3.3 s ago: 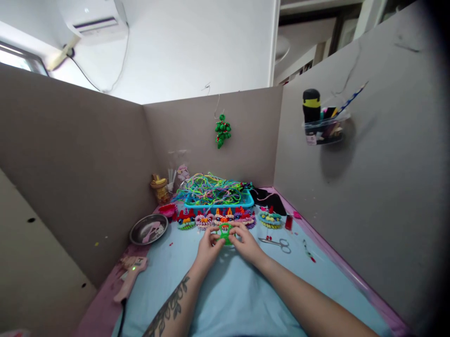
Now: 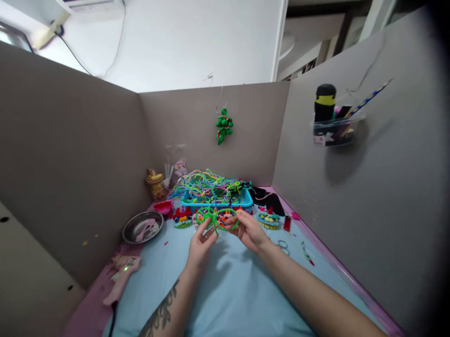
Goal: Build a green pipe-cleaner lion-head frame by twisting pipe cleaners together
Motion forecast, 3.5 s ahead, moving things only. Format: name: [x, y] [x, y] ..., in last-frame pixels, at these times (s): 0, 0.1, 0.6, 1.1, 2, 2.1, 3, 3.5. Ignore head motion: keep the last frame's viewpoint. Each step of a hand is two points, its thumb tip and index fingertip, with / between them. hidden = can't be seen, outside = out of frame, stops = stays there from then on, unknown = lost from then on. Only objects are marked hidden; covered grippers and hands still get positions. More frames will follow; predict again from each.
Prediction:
green pipe-cleaner dome frame: [206, 221] [210, 221] [192, 219] [204, 221] [213, 221] [215, 223] [220, 238] [222, 234]
green pipe cleaner: [226, 215] [227, 217] [221, 226] [229, 234] [221, 235] [220, 235] hidden hidden
left hand: [215, 234]/[210, 220] [217, 235]/[211, 220] [203, 227]/[195, 218] [213, 234]/[209, 224] [220, 237]/[217, 227] [221, 238]/[218, 229] [216, 235]/[214, 234] [216, 235]/[211, 226]
right hand: [237, 213]/[238, 218] [237, 217]/[238, 221] [245, 224]/[245, 228] [255, 223]/[250, 217] [227, 239]/[224, 240] [226, 240]/[223, 240] [231, 241]/[230, 245] [230, 238]/[228, 242]

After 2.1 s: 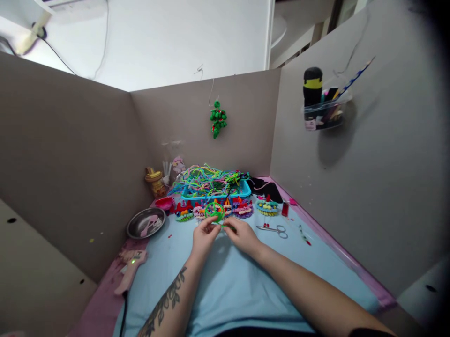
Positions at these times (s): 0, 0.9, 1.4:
green pipe-cleaner dome frame: [214, 213] [220, 227] [222, 223]

